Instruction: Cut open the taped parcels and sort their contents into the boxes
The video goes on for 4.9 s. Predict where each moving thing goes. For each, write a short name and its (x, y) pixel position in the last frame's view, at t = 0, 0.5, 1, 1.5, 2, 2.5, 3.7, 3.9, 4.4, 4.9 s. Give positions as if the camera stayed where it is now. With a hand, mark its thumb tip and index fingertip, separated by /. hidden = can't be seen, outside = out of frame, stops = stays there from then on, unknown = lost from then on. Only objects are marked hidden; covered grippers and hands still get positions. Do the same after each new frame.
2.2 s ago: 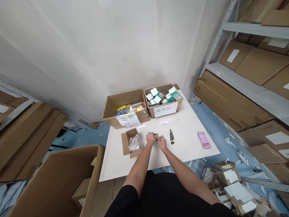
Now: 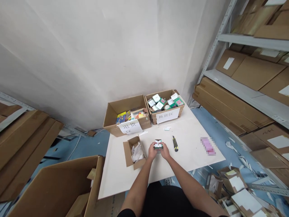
small green and white product box: (158, 145) (158, 124) (161, 98) (161, 106) stops
open cardboard box with white packing: (135, 152) (135, 152) (135, 152) (135, 152) (135, 152) (136, 153) outside outside outside outside
left hand: (157, 150)/(158, 143) (153, 127)/(154, 121) (160, 99)/(160, 94) (157, 105)/(157, 101) (134, 132)/(134, 126) (139, 168)/(139, 164) outside outside outside (269, 213)/(278, 201)
right hand: (161, 150)/(159, 144) (158, 127)/(156, 122) (163, 99)/(161, 95) (163, 106)/(161, 101) (138, 129)/(136, 123) (146, 161)/(143, 155) outside outside outside outside

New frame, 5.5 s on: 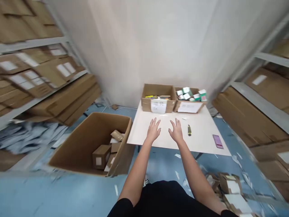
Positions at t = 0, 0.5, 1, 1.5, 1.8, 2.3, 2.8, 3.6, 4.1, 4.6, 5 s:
small taped brown parcel: (117, 136) (117, 136) (117, 136) (117, 136) (117, 136) (118, 135) (116, 134) (99, 119) (141, 108) (173, 120) (172, 122)
left hand: (159, 129)/(161, 121) (113, 134)/(111, 127) (101, 133)/(99, 129) (110, 139)/(108, 136) (115, 140)/(113, 137) (121, 139)/(118, 139) (119, 138)/(114, 137) (100, 126)/(98, 121) (140, 115)/(140, 110) unknown
right hand: (170, 129)/(170, 121) (122, 128)/(118, 121) (109, 125)/(105, 120) (112, 131)/(109, 127) (117, 133)/(113, 130) (121, 136)/(120, 131) (120, 137)/(118, 131) (108, 121)/(99, 119) (147, 115)/(141, 109) (176, 129)/(172, 122) (180, 126)/(178, 118)

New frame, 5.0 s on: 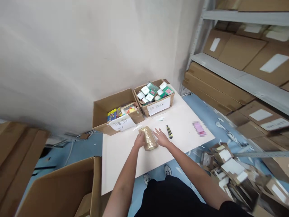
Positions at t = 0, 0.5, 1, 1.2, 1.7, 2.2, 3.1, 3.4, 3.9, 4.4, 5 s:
black and yellow utility knife: (169, 132) (170, 131) (156, 131) (151, 130) (148, 132) (154, 146) (159, 128) (162, 138) (161, 139) (165, 143) (154, 127)
left hand: (146, 144)/(144, 132) (147, 145)/(143, 131) (148, 146)/(145, 133) (150, 145)/(146, 133) (148, 146)/(146, 133) (148, 146)/(146, 132) (146, 142)/(144, 138) (149, 140)/(148, 133) unknown
right hand: (158, 141)/(153, 132) (173, 132)/(173, 126) unknown

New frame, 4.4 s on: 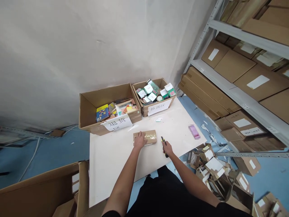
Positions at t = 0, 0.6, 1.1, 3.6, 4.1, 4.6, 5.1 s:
small taped brown parcel: (145, 138) (144, 141) (141, 144) (137, 142) (140, 142) stops
black and yellow utility knife: (164, 145) (153, 128) (154, 131) (150, 147) (150, 144) (135, 136) (137, 136)
left hand: (146, 140)/(145, 133) (139, 147)/(141, 143) (145, 148)/(141, 139) (138, 149)/(133, 144) (142, 145)/(134, 135) (142, 149)/(132, 137) (142, 148)/(132, 137)
right hand: (162, 141)/(163, 144) (149, 132)/(153, 131) (151, 135)/(154, 133) (146, 139)/(146, 142) (146, 140)/(148, 143) (135, 138)/(135, 136) (135, 142)/(135, 137)

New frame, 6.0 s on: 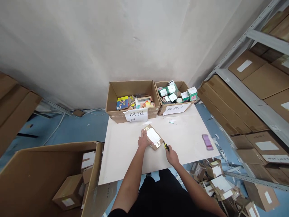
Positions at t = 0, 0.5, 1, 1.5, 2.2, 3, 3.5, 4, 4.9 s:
black and yellow utility knife: (167, 148) (164, 131) (171, 144) (170, 138) (169, 141) (163, 139) (160, 136) (169, 129) (169, 144)
left hand: (153, 143)/(145, 129) (151, 140)/(144, 134) (158, 142)/(156, 133) (158, 141)/(156, 133) (158, 142)/(156, 133) (151, 137)/(150, 130) (144, 146)/(147, 135) (156, 151)/(156, 137) (157, 139)/(157, 132)
right hand: (167, 149)/(167, 148) (160, 133)/(164, 130) (168, 139)/(170, 142) (166, 135)/(167, 139) (166, 139)/(168, 143) (159, 140)/(162, 141) (155, 138)/(159, 137) (165, 131)/(169, 131) (166, 137)/(167, 142)

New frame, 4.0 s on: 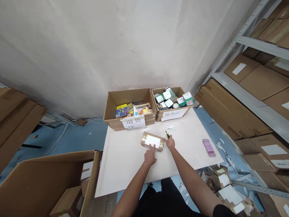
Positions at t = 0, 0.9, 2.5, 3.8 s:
small taped brown parcel: (153, 142) (153, 140) (154, 140) (160, 144)
black and yellow utility knife: (168, 136) (168, 151) (169, 157) (170, 140)
left hand: (155, 160)/(155, 145) (156, 147)/(156, 139) (158, 145)/(157, 137) (159, 144)/(152, 141)
right hand: (163, 138)/(168, 138) (165, 144)/(166, 149) (166, 150)/(167, 153) (168, 135)/(169, 137)

